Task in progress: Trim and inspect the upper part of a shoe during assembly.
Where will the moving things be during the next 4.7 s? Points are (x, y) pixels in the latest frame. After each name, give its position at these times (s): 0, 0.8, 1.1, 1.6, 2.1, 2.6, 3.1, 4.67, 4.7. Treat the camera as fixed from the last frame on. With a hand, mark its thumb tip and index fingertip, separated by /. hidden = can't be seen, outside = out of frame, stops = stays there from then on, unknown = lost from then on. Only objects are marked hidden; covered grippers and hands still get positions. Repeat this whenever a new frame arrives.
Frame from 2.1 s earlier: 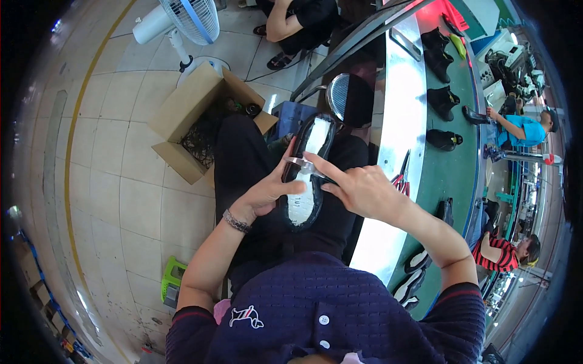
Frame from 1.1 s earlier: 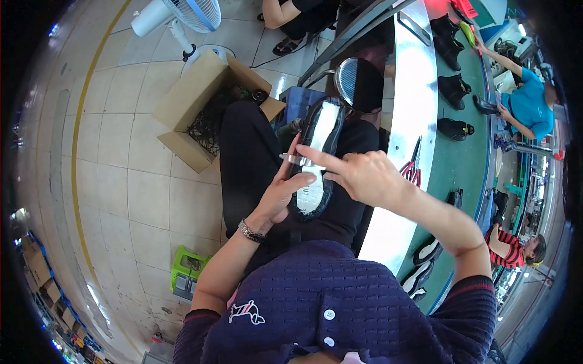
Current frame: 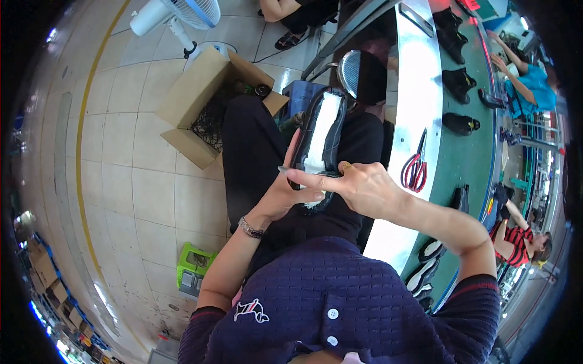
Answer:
black leather ankle boot: (319, 148) (310, 154) (315, 152) (327, 165) (340, 190) (357, 197) (377, 198) (458, 185) (458, 185)
black shoe with white insole: (461, 124) (461, 124) (461, 124) (461, 124) (461, 124) (461, 124) (461, 124) (476, 150) (480, 154)
green-handled pincers: (308, 176) (345, 138) (390, 182) (385, 206) (390, 205) stops
left hand: (320, 196)/(300, 139) (318, 149)/(308, 121) (334, 177)/(317, 113) (326, 208)/(324, 132) (327, 216)/(347, 166) (358, 185)/(346, 120) (390, 167)/(383, 139) (365, 207)/(372, 188) (360, 201)/(367, 178)
right hand: (341, 189)/(292, 180) (355, 170)/(352, 126) (379, 198)/(400, 168) (384, 215)/(389, 206) (382, 218)/(391, 196) (372, 242)/(380, 212) (385, 238)/(399, 208) (491, 149)/(487, 150) (497, 154)/(493, 156)

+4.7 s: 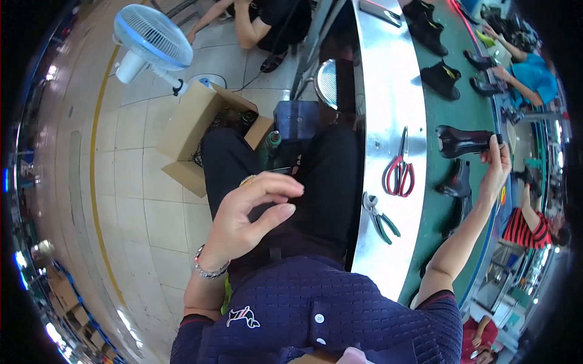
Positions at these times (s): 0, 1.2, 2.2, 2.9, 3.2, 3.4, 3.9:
black shoe with white insole: (466, 141) (260, 180) (279, 171) (276, 166) stops
green-handled pincers: (379, 216) (379, 215) (319, 145) (313, 162) (314, 156) (312, 147) (309, 109)
short black cord: hidden (246, 182) (285, 151) (278, 160) (280, 161) (280, 159) (282, 156)
left hand: (298, 215)/(305, 192) (267, 187)/(259, 151) (282, 121)/(287, 111) (275, 136)/(284, 118) (280, 124)/(286, 117) (279, 126)/(284, 119) (278, 127)/(283, 113)
right hand: (491, 137)/(487, 140) (378, 232)/(390, 214) (315, 151)/(314, 127) (312, 177)/(313, 142) (318, 174)/(315, 139) (324, 167)/(313, 127) (305, 142)/(297, 99)

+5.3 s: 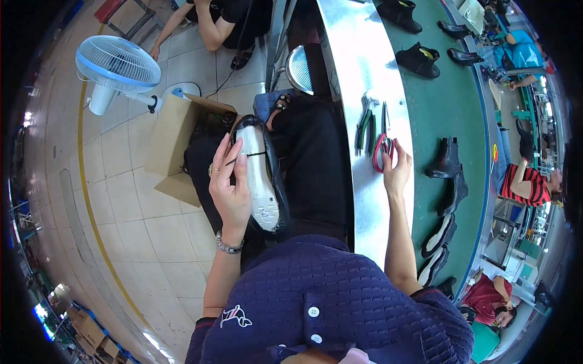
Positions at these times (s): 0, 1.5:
black shoe with white insole: (261, 175) (239, 180)
red-handled scissors: (384, 144) (298, 207)
short black cord: (252, 155) (173, 191)
left hand: (243, 157)/(243, 143) (151, 195)/(148, 188)
right hand: (382, 157)/(395, 145) (304, 213)/(299, 229)

